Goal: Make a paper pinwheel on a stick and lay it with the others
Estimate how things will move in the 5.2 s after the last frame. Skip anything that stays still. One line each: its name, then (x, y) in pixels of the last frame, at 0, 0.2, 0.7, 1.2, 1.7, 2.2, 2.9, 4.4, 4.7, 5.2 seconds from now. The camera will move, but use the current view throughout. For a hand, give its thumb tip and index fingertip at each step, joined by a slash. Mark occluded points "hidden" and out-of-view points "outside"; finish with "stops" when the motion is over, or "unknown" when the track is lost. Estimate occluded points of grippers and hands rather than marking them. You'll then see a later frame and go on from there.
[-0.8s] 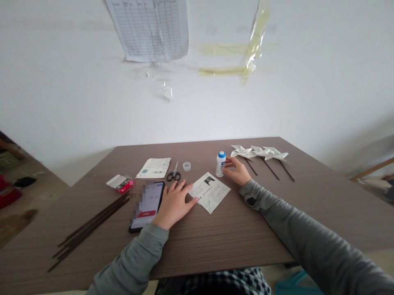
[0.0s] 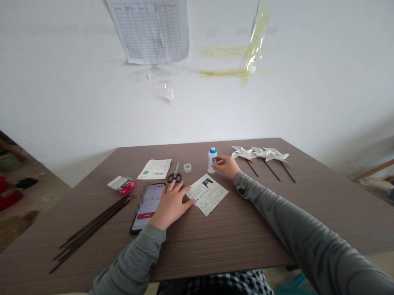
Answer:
white glue bottle with blue top: (212, 161) (204, 158) (198, 159) stops
left hand: (191, 199)/(191, 187) (188, 199)/(188, 187) (186, 199)/(187, 187) (187, 199)/(188, 187) (191, 197)/(193, 186) (193, 196)/(194, 185) (194, 197)/(199, 188) (200, 199)/(205, 187) stops
right hand: (209, 166)/(211, 162) (203, 164)/(202, 161) (196, 164)/(196, 161) (199, 164)/(197, 158) (214, 177)/(210, 174) (213, 202)/(214, 199) (215, 198)/(211, 196) (213, 190)/(211, 192) (212, 192)/(210, 192) (213, 194)/(209, 193)

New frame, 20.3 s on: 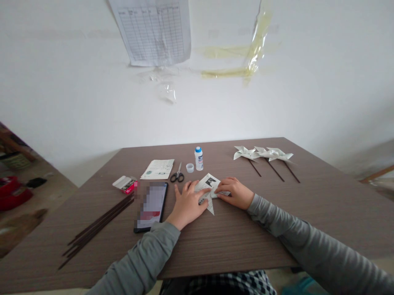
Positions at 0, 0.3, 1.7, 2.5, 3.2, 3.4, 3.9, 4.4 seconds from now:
left hand: (204, 201)/(210, 192) (204, 201)/(210, 192) (205, 201)/(212, 192) (204, 201)/(211, 191) (196, 196)/(203, 189) (195, 195)/(205, 188) (202, 194)/(204, 184) (204, 202)/(207, 192)
right hand: (216, 195)/(213, 195) (216, 195)/(213, 195) (216, 195)/(212, 195) (216, 195)/(213, 195) (217, 189)/(212, 190) (221, 189)/(211, 189) (218, 194)/(211, 191) (219, 194)/(206, 193)

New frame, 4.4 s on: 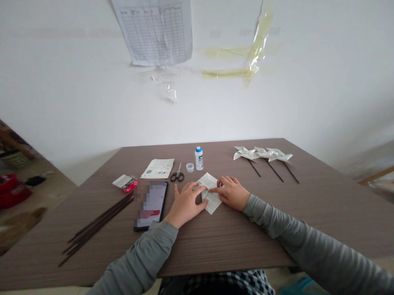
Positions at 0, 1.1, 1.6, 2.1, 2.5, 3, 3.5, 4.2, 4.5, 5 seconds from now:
white glue bottle with blue top: (199, 159) (199, 159) (197, 159) (211, 160) (220, 163) (227, 164) (225, 164) (211, 176) stops
left hand: (203, 201)/(207, 191) (198, 202)/(202, 193) (197, 204)/(200, 191) (197, 204)/(201, 192) (199, 204)/(201, 192) (200, 204)/(202, 191) (202, 203)/(204, 188) (203, 202)/(201, 188) stops
right hand: (218, 194)/(206, 192) (215, 170)/(202, 163) (205, 166)/(189, 160) (216, 165)/(205, 163) (227, 167)/(212, 163) (231, 164)/(221, 155) (210, 169)/(216, 171) (203, 183)/(211, 183) stops

